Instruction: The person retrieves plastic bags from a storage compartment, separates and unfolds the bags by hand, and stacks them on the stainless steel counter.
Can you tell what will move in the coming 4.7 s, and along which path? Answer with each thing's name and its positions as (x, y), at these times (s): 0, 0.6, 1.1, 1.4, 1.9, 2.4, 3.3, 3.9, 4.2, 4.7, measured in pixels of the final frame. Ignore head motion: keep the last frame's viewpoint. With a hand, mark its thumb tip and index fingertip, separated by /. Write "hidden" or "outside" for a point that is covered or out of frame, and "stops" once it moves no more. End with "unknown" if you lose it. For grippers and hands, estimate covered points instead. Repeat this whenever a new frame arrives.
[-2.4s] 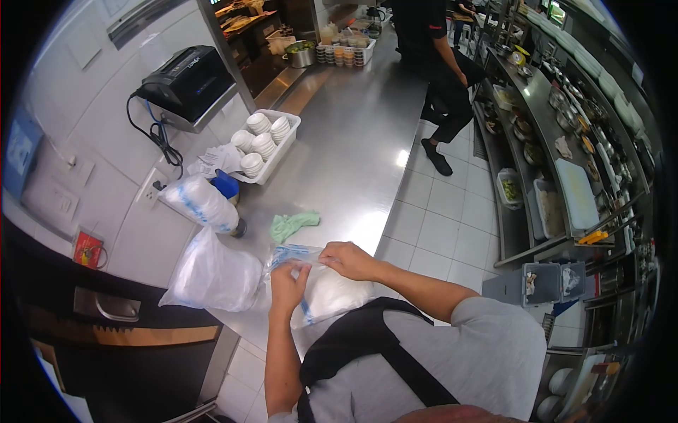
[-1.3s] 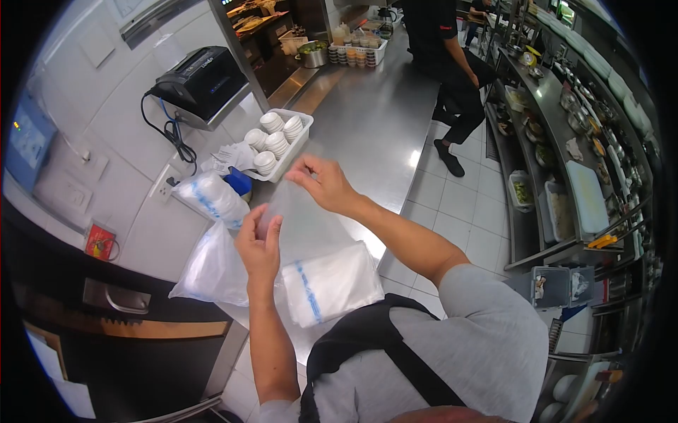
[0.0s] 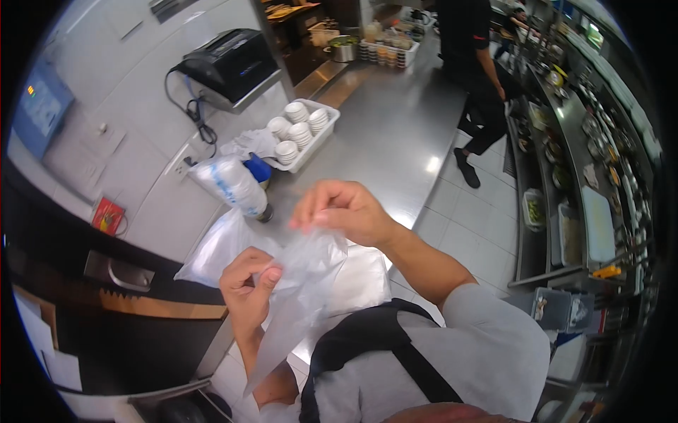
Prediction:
clear plastic bag: (297, 291) (283, 321) (236, 255) (245, 249) (230, 251) stops
stack of flat plastic bags with blue stripe: (357, 278) (357, 278) (357, 278) (357, 278) (357, 278) (357, 278) (342, 280) (348, 277) (323, 278) (313, 274)
clear wrapper with blue print: (301, 291) (301, 291) (301, 291) (301, 291) (301, 291) (301, 291) (302, 285) (298, 277) (293, 286) (282, 307)
left hand: (281, 271)/(276, 268) (258, 308)/(263, 312) (197, 273)/(201, 272) (232, 286)/(238, 283) (220, 253)/(191, 260) (253, 276)/(228, 264) (323, 308)/(298, 281) (308, 289)/(292, 272) (314, 288)/(307, 276) (293, 294)/(281, 286)
right hand: (315, 219)/(320, 219) (295, 230)/(297, 233) (241, 219)/(240, 221) (272, 233)/(270, 232) (246, 268)/(231, 243) (265, 271)/(254, 244) (356, 255)/(354, 240) (368, 256)/(365, 247) (338, 249)/(338, 239) (321, 221)/(321, 213)

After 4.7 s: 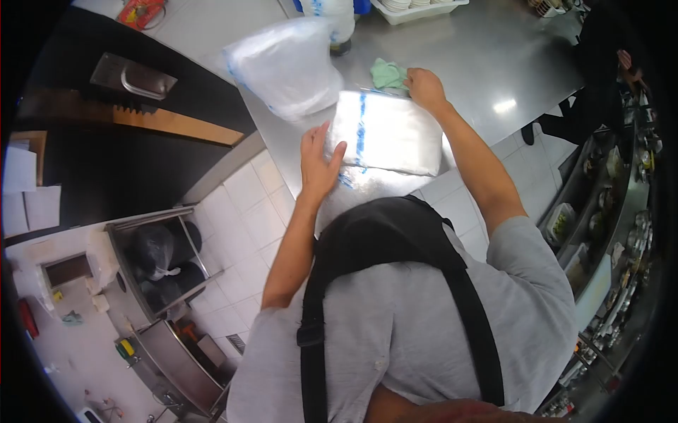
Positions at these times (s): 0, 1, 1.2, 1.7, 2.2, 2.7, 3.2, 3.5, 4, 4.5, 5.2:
clear plastic bag: hidden (398, 150) (402, 149) (407, 136) (405, 117) (408, 94) (413, 18) (308, 140) (256, 200) (306, 169) (269, 174)
stack of flat plastic bags with blue stripe: (388, 133) (400, 162) stops
left hand: (341, 145)/(329, 130) (377, 167)/(372, 144) (387, 164)/(384, 141) (395, 128)/(393, 127) (391, 105)/(385, 103) (401, 139)/(400, 106) (411, 144)/(411, 128) (290, 100)/(260, 79) (253, 96)/(253, 68) (285, 99)/(283, 93) (257, 135)/(258, 142)
right hand: (404, 83)/(407, 76) (417, 144)/(418, 144) (420, 134)/(419, 135) (419, 118)/(420, 117) (423, 110)/(424, 108) (428, 71)/(427, 72) outside (331, 52)/(353, 57) (337, 73)/(328, 59) (357, 60)/(360, 66) (339, 74)/(341, 85)

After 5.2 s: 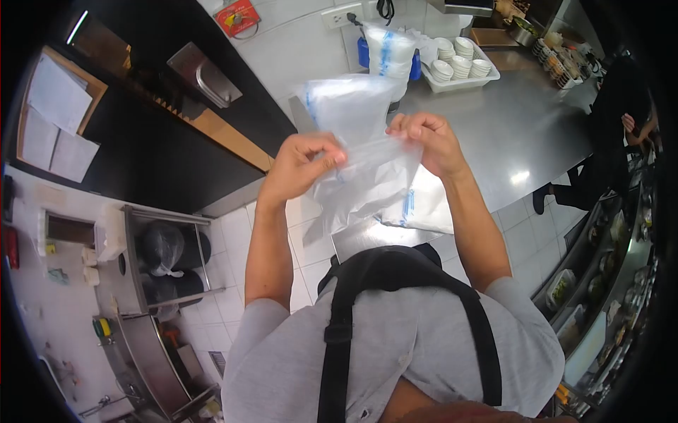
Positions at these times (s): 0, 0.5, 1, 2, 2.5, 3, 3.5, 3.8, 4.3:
clear plastic bag: (366, 182) (351, 195) (336, 134) (348, 113) (343, 92) (344, 104) (350, 113) (357, 118) (357, 118)
left hand: (344, 159)/(340, 164) (337, 164)/(327, 175) (298, 86)/(305, 92) (316, 128)/(319, 131) (352, 127)/(336, 108) (356, 147)/(342, 129) (357, 157)/(334, 137) (378, 201)/(372, 185) (416, 190)/(416, 182)
right hand: (411, 131)/(410, 138) (406, 135)/(403, 142) (389, 76)/(388, 85) (380, 121)/(378, 118) (358, 139)/(363, 107) (367, 142)/(365, 113) (428, 138)/(431, 131) (441, 188)/(442, 177) (445, 192)/(446, 191)

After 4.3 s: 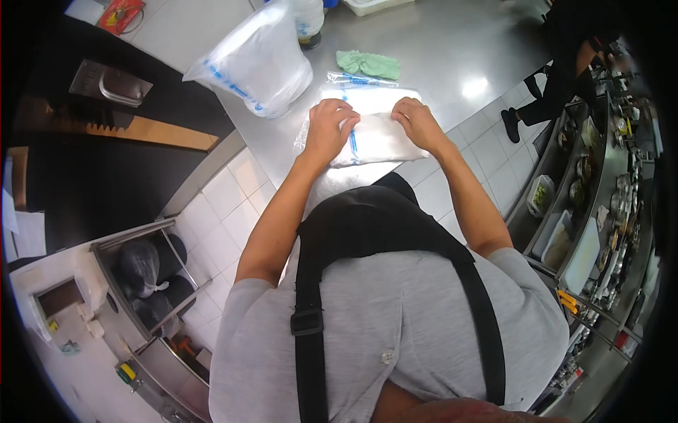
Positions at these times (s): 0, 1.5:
clear plastic bag: (377, 125) (389, 20)
left hand: (357, 122)/(355, 113) outside
right hand: (392, 117)/(394, 115) outside

